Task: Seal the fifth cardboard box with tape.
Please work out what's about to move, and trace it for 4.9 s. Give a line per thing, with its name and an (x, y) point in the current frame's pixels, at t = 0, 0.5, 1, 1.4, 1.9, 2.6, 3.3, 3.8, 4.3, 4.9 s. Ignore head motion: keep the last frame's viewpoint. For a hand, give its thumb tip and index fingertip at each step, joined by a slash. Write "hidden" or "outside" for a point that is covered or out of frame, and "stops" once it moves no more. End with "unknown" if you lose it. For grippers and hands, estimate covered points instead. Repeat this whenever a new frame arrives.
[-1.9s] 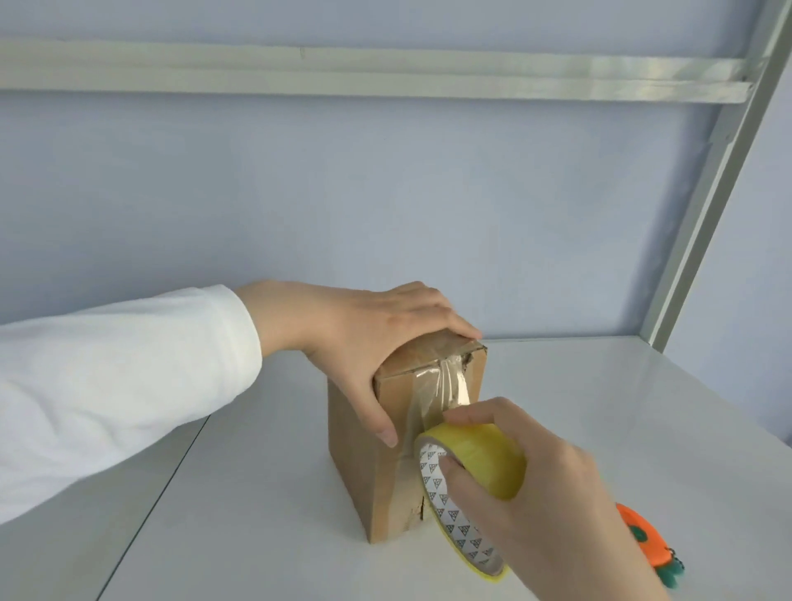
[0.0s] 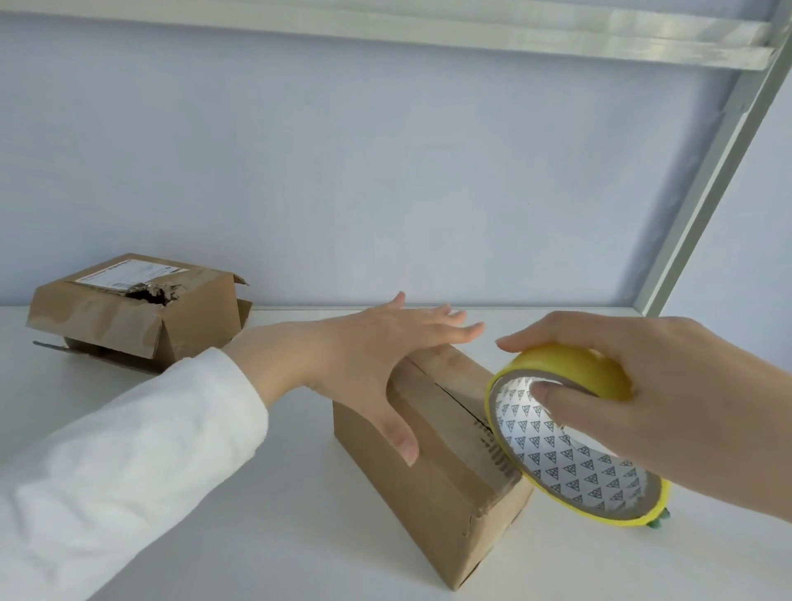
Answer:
small taped cardboard box with shipping label: (433, 459) (434, 454) (441, 451) (440, 453) (462, 449) (415, 367) (415, 343) stops
yellow tape roll: hidden hidden (656, 546) outside outside (472, 487) (466, 469) (452, 464) (466, 472) (473, 473)
orange carrot-shaped cutter: (656, 515) (656, 515) (656, 515) (656, 515) (656, 515) (656, 515) (656, 515) (656, 515) (616, 438) (476, 385)
left hand: (430, 459)/(496, 323) (424, 453)/(479, 325) (435, 455)/(483, 344) (446, 446)/(482, 341) (502, 535)/(548, 354) (443, 407)/(483, 339) (426, 373)/(401, 364) (450, 412)/(432, 393) (459, 419)/(446, 401) (455, 418)/(451, 407)

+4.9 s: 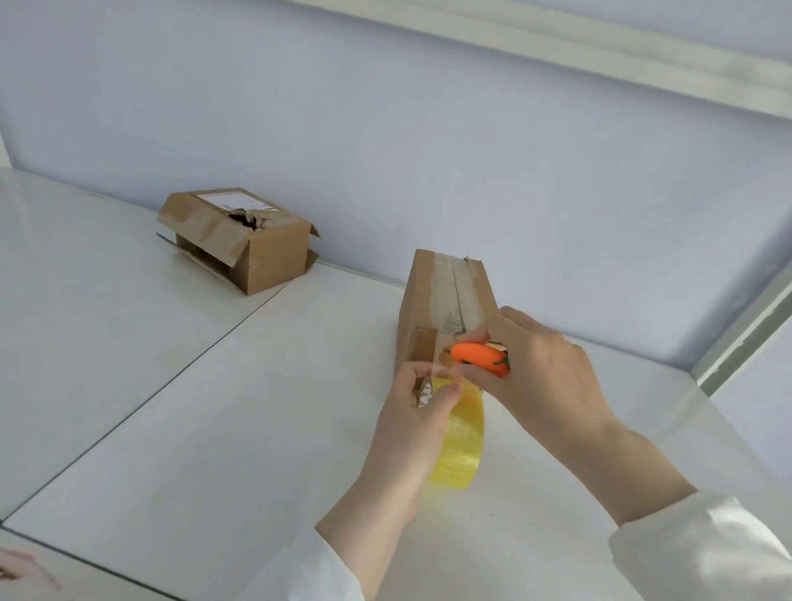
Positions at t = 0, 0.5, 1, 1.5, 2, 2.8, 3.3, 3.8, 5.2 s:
small taped cardboard box with shipping label: (443, 316) (443, 316) (443, 316) (443, 316) (443, 316) (443, 316) (443, 316) (432, 333) (445, 393)
yellow tape roll: (454, 432) (455, 432) (448, 434) (430, 470) (376, 488) (213, 397) (223, 375) (251, 327) (251, 327)
orange carrot-shaped cutter: (480, 357) (472, 360) (511, 350) (492, 358) (410, 379) (304, 338) (291, 332) stops
left hand: (453, 380)/(453, 370) (467, 379)/(457, 374) (466, 383)/(464, 372) (452, 423)/(456, 406) (393, 439)/(404, 425) (205, 336)/(159, 277) (222, 308)/(250, 300) (474, 327)/(470, 278) (451, 307)/(456, 284)
right hand: (453, 365)/(462, 348) (446, 377)/(453, 357) (482, 351)/(478, 330) (482, 353)/(472, 339) (376, 406)/(378, 361) (206, 317)/(217, 299) (332, 284)/(328, 279) (462, 329)/(454, 298) (451, 319)/(458, 283)

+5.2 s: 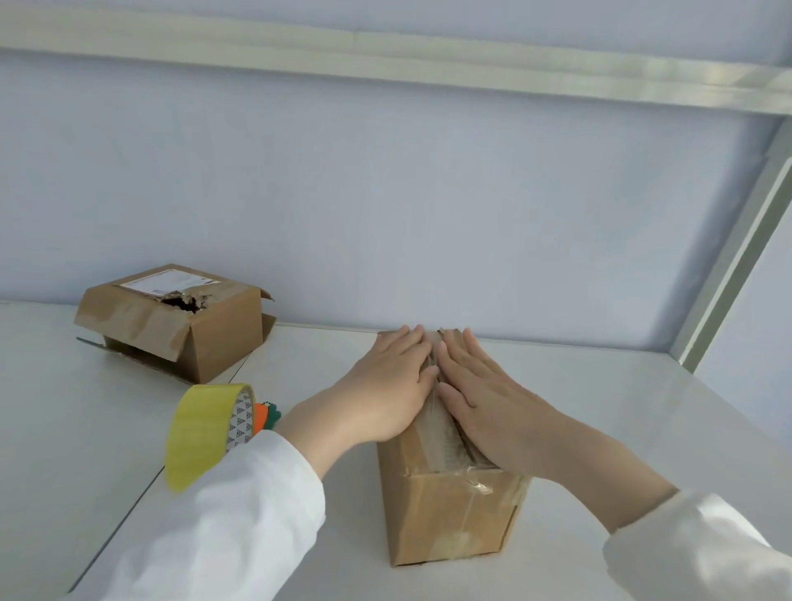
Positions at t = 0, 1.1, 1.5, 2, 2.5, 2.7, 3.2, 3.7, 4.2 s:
small taped cardboard box with shipping label: (448, 452) (488, 491) (485, 486) (480, 484) (478, 488) (483, 481) (475, 494) (466, 503) (467, 495)
left hand: (434, 358)/(432, 328) (388, 427)/(390, 375) (409, 424)/(382, 367) (473, 396)/(460, 349) (468, 406)/(463, 351) (417, 348)/(374, 323) (425, 569)/(346, 428) (352, 420)/(423, 435) (376, 438)/(364, 376)
right hand: (438, 375)/(436, 330) (649, 431)/(559, 395) (590, 423)/(540, 410) (488, 390)/(489, 341) (482, 412)/(489, 355) (536, 361)/(565, 320) outside/(571, 456) (621, 448)/(520, 444) (576, 463)/(515, 444)

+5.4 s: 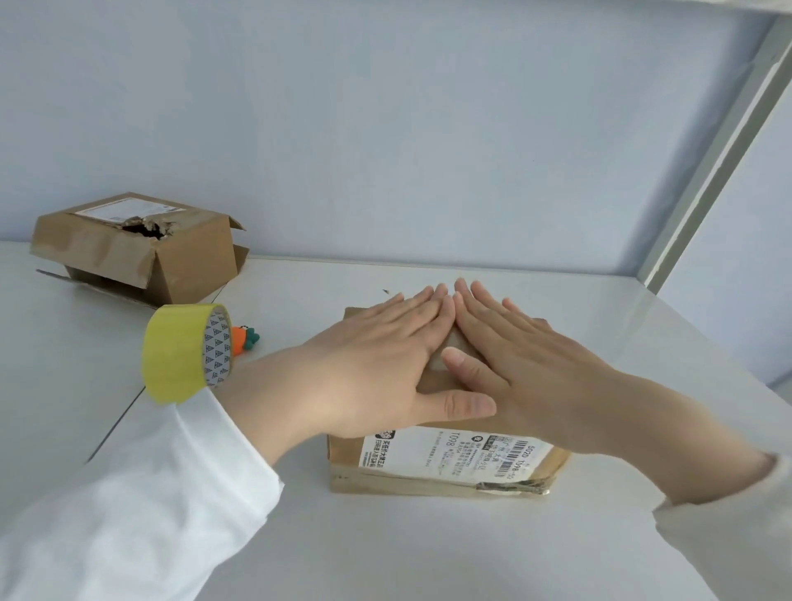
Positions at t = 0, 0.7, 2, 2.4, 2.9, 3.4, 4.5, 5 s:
small taped cardboard box with shipping label: (445, 409) (429, 369) (417, 415) (418, 419) (413, 424) (413, 422) (445, 452) outside
left hand: (499, 413)/(458, 290) (471, 327)/(428, 257) (397, 394)/(377, 341) (421, 353)/(335, 305) (449, 298)/(439, 308) (423, 253)/(401, 225) (330, 481)/(360, 391) unknown
right hand: (439, 344)/(441, 279) (610, 293)/(617, 245) (456, 402)/(454, 355) (484, 362)/(454, 341) (441, 297)/(421, 313) (459, 293)/(448, 304) (542, 512)/(471, 445) unknown

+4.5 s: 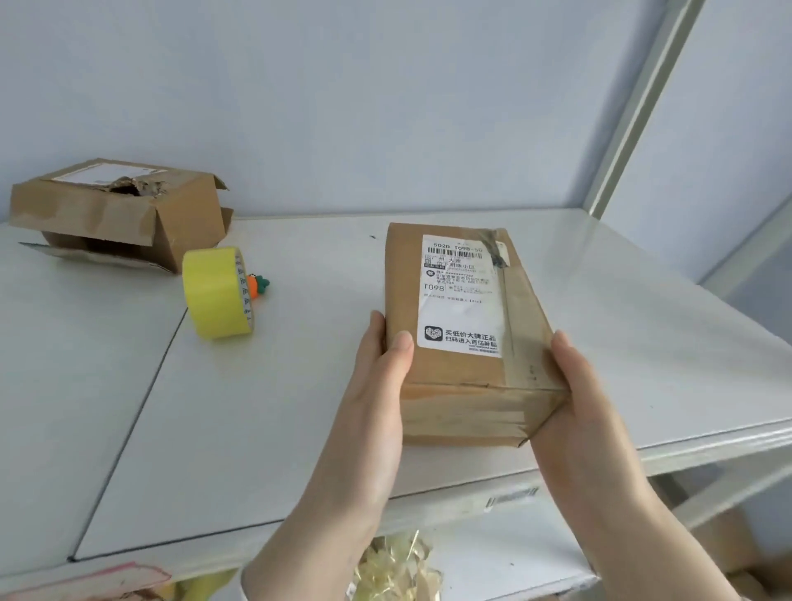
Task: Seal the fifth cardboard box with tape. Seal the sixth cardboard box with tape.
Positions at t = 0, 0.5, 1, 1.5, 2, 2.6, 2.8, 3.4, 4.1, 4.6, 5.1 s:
small taped cardboard box with shipping label: (468, 335) outside outside outside outside outside outside outside outside outside hidden
left hand: (405, 334)/(397, 293) outside outside outside outside outside outside outside outside outside outside
right hand: (554, 338)/(491, 320) outside unknown

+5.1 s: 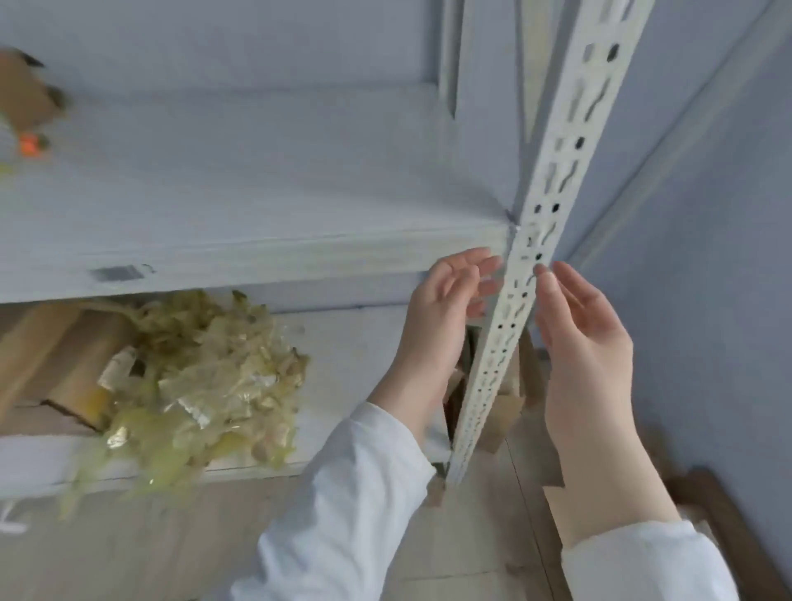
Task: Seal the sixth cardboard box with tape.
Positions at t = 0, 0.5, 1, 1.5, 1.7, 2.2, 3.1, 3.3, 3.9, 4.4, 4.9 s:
torn cardboard box with open flaps: (22, 89) (22, 89) (22, 89) (22, 89) (22, 89) outside outside outside outside (29, 128) (2, 115)
left hand: (474, 268)/(494, 253) outside outside outside outside outside outside outside outside (93, 58)/(81, 67) (69, 46)/(82, 76)
right hand: (542, 273)/(552, 256) outside/(30, 25) outside outside outside outside (82, 69)/(130, 97) (105, 54)/(177, 76) outside/(106, 64) (77, 73)/(120, 71) (52, 60)/(103, 112)

